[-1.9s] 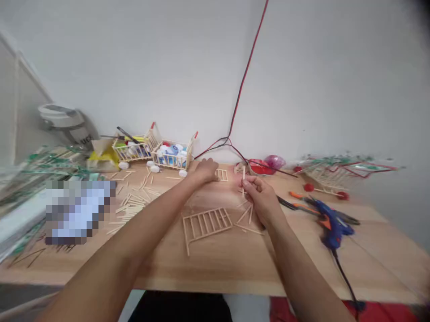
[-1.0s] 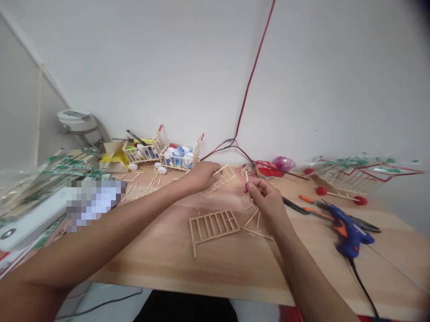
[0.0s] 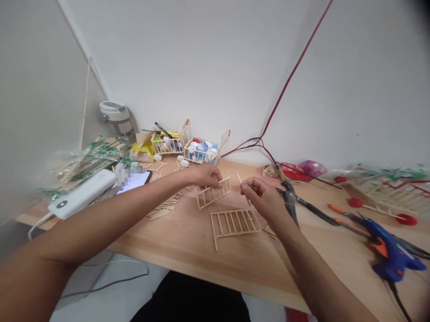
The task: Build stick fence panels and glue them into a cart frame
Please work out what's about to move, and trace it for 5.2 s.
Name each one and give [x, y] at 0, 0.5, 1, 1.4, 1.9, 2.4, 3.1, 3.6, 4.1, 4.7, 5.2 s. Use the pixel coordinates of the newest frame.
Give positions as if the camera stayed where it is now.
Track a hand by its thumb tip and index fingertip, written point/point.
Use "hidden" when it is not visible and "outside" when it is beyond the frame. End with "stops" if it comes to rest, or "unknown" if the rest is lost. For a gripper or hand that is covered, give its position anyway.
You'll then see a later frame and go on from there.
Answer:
small wooden stick fence panel: [214, 192] [211, 192] [212, 194] [217, 199] [224, 186] stops
single thin wooden stick: [244, 189] [237, 193] [235, 195] [230, 197] [226, 193] [222, 191] [223, 190] [222, 190] [222, 191] stops
left hand: [222, 189]/[221, 188] [207, 175]/[214, 180] [208, 206]/[213, 184] [210, 197]/[211, 188] [212, 195]/[210, 196] [214, 190]/[215, 192] [217, 192]/[218, 191] [217, 191]/[218, 190] [217, 191]/[217, 193] stops
right hand: [241, 185]/[242, 192] [235, 190]/[236, 196] [233, 192]/[235, 199] [230, 195]/[232, 202] [226, 195]/[228, 201] [224, 192]/[224, 197] [224, 189]/[225, 197] [222, 190]/[222, 194] stops

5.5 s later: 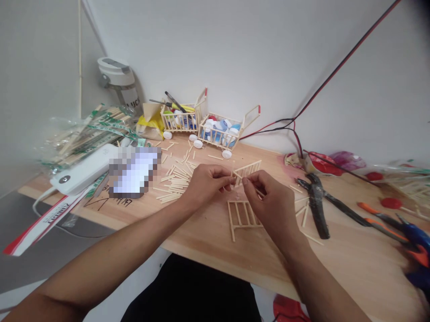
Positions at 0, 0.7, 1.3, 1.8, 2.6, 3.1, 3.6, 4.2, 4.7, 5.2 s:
right hand: [245, 181]/[246, 186] [244, 182]/[243, 184] [244, 180]/[244, 187] [243, 180]/[243, 187] [237, 182]/[238, 181] [239, 183]/[238, 188] [239, 183]/[237, 190] [238, 183]/[236, 191] [235, 182]/[235, 184] [239, 186]/[239, 189]

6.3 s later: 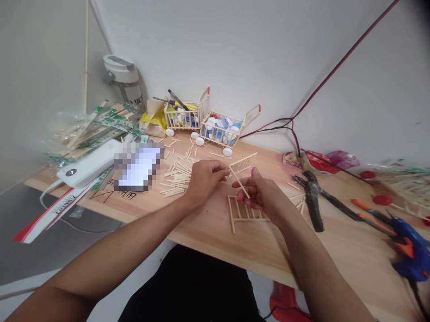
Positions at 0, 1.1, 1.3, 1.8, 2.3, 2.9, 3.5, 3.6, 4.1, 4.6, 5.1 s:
right hand: [249, 168]/[232, 187] [239, 182]/[233, 190] stops

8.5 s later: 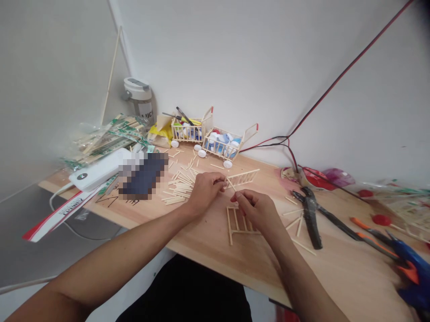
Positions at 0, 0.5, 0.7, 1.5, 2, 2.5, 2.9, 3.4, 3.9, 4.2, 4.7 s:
small wooden stick fence panel: [243, 179] [243, 180] [243, 180] [243, 180] [243, 179] [243, 179] [243, 180] [243, 178] [236, 177] [230, 185] [230, 186]
single thin wooden stick: [236, 193] [236, 194] [236, 194] [236, 194] [236, 194] [236, 195] [236, 194] [238, 192] [241, 181] [231, 175] [222, 176]
left hand: [227, 183]/[228, 189] [227, 183]/[228, 190] [227, 183]/[228, 191] [227, 184]/[227, 192] [227, 184]/[228, 192] [227, 184]/[227, 192] [227, 184]/[228, 191] [228, 183]/[230, 188] [230, 185]/[230, 188] [222, 186]/[222, 195] [207, 181]/[215, 179]
right hand: [236, 193]/[231, 202] [235, 194]/[230, 203] [235, 194]/[230, 204] [235, 194]/[229, 204] [234, 194]/[229, 204] [234, 194]/[229, 204] [235, 194]/[229, 205] [235, 190]/[234, 189] [240, 182]/[237, 179] [228, 173]/[227, 176] [219, 173]/[223, 182]

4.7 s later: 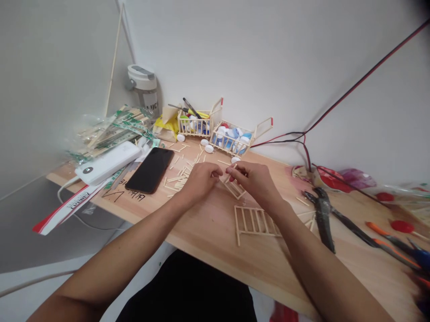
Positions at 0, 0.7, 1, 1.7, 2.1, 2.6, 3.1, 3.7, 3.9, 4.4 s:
left hand: [214, 178]/[222, 177] [219, 181]/[222, 184] [218, 181]/[222, 185] [219, 181]/[221, 187] [218, 181]/[221, 186] [219, 182]/[220, 186] [214, 176]/[220, 176] [296, 283]/[305, 261] [272, 263]/[263, 275] [249, 233]/[249, 235]
right hand: [228, 170]/[232, 180] [228, 170]/[230, 182] [228, 171]/[229, 183] [230, 172]/[229, 181] [229, 172]/[228, 181] [226, 175]/[230, 183] [273, 174]/[270, 181] [273, 283]/[253, 272] [354, 233]/[339, 226] [320, 253]/[319, 259]

